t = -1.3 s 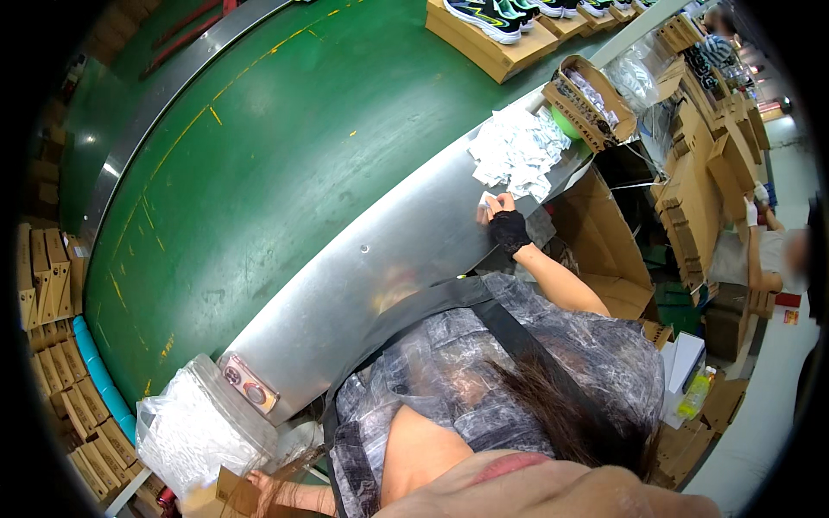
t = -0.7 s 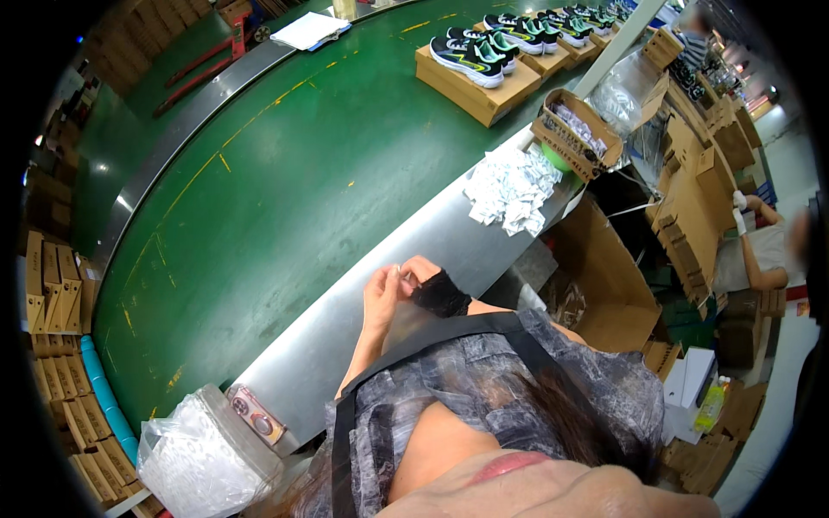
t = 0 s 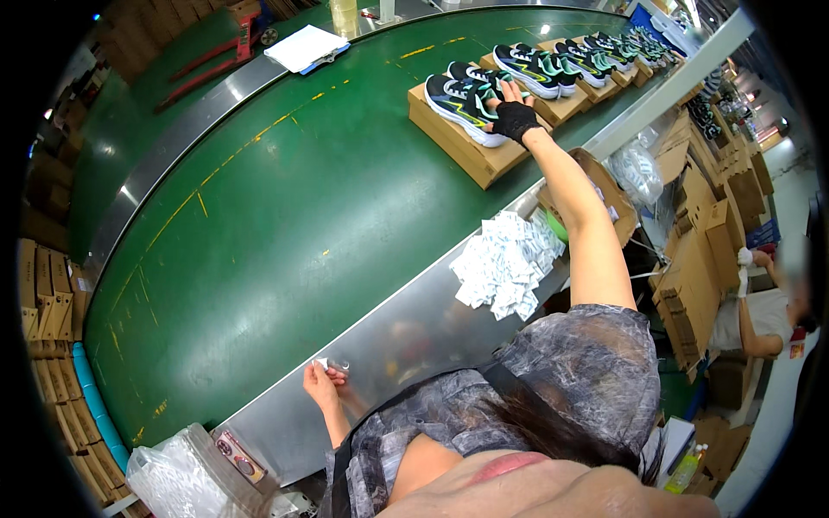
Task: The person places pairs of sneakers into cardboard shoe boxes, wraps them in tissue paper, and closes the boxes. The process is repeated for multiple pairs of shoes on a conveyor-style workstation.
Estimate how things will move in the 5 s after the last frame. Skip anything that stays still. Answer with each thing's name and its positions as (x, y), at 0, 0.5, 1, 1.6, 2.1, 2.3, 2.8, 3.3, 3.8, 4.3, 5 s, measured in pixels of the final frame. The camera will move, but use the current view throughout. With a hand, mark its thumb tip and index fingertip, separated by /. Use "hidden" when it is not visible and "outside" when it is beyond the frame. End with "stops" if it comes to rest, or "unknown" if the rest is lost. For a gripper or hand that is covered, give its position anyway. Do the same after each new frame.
brown 361° kids shoe box: (473, 140) (473, 140) (473, 140) (424, 169) (339, 242) (307, 263) stops
black and mint sneaker: (464, 110) (446, 151) (361, 389) (376, 395) stops
black and mint sneaker: (486, 84) (471, 114) (348, 347) (351, 354) stops
white patterned tissue paper sheet: hidden hidden hidden hidden hidden hidden hidden (192, 500) (178, 495) (178, 414) (212, 356)
small white desiccant packet: (321, 364) (324, 361) (318, 307) (340, 307) (315, 319) (287, 342) stops
left hand: (315, 361)/(325, 365) (315, 358)/(322, 362) (312, 313)/(312, 312) (338, 303)/(337, 309) (306, 322)/(298, 320) (274, 334)/(271, 330) (176, 451)/(169, 446) (205, 467)/(196, 471) (173, 484)/(170, 481) (179, 338)/(186, 332) (246, 350)/(218, 337)
right hand: (488, 131)/(492, 108) (479, 176)/(488, 157) (399, 381)/(388, 363) (407, 226)/(392, 204) (464, 228)/(463, 217) (463, 256)/(466, 248) (423, 320)/(420, 312) (430, 306)/(425, 296) (434, 309)/(432, 293) (255, 381)/(244, 315) (292, 254)/(298, 242)

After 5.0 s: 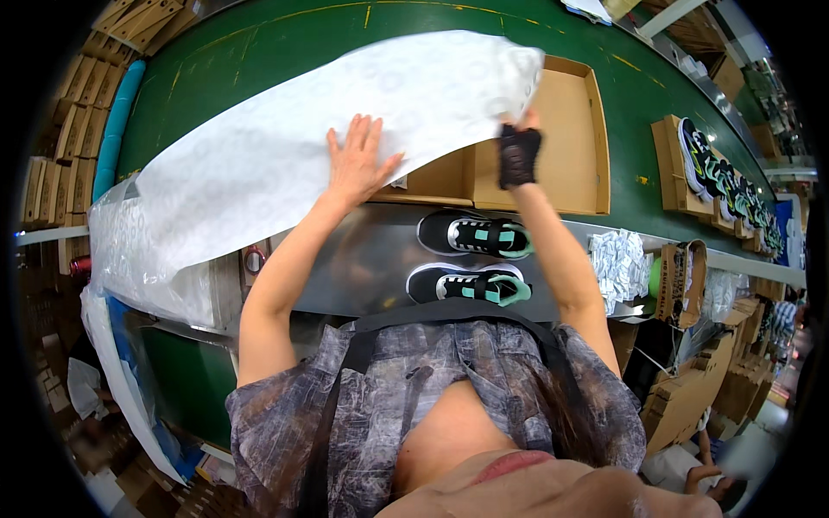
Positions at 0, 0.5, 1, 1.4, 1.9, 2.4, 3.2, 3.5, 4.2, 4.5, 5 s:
brown 361° kids shoe box: (499, 155) (499, 155) (499, 155) (499, 155) (499, 155) (499, 155) (472, 122) (440, 107) (464, 185) (480, 208) (497, 197)
black and mint sneaker: (468, 285) (468, 285) (464, 286) (503, 116) hidden hidden hidden hidden hidden hidden hidden
black and mint sneaker: (475, 234) (475, 234) (475, 234) (475, 234) (475, 234) (478, 236) (438, 118) hidden hidden hidden hidden
white patterned tissue paper sheet: (343, 132) (490, 139) (513, 140) (461, 131) (486, 116) (478, 119) (466, 109) (466, 109) hidden hidden hidden
left hand: (394, 153)/(375, 120) (331, 142)/(313, 162) (379, 142)/(381, 146) (319, 131)/(319, 134) (436, 116)/(431, 106) (439, 163)/(428, 127) (436, 114)/(431, 130) (355, 114)/(368, 119) (397, 140)/(391, 134) (425, 123)/(424, 126) (444, 162)/(461, 164)
right hand: (511, 120)/(522, 117) (649, 211)/(652, 223) (493, 300)/(495, 293) (519, 148)/(514, 151) (478, 170)/(486, 151) (501, 257)/(512, 228) (509, 184)/(512, 180) (495, 181)/(499, 151) (505, 260)/(504, 244) (525, 282)/(523, 273) (529, 276)/(529, 265)

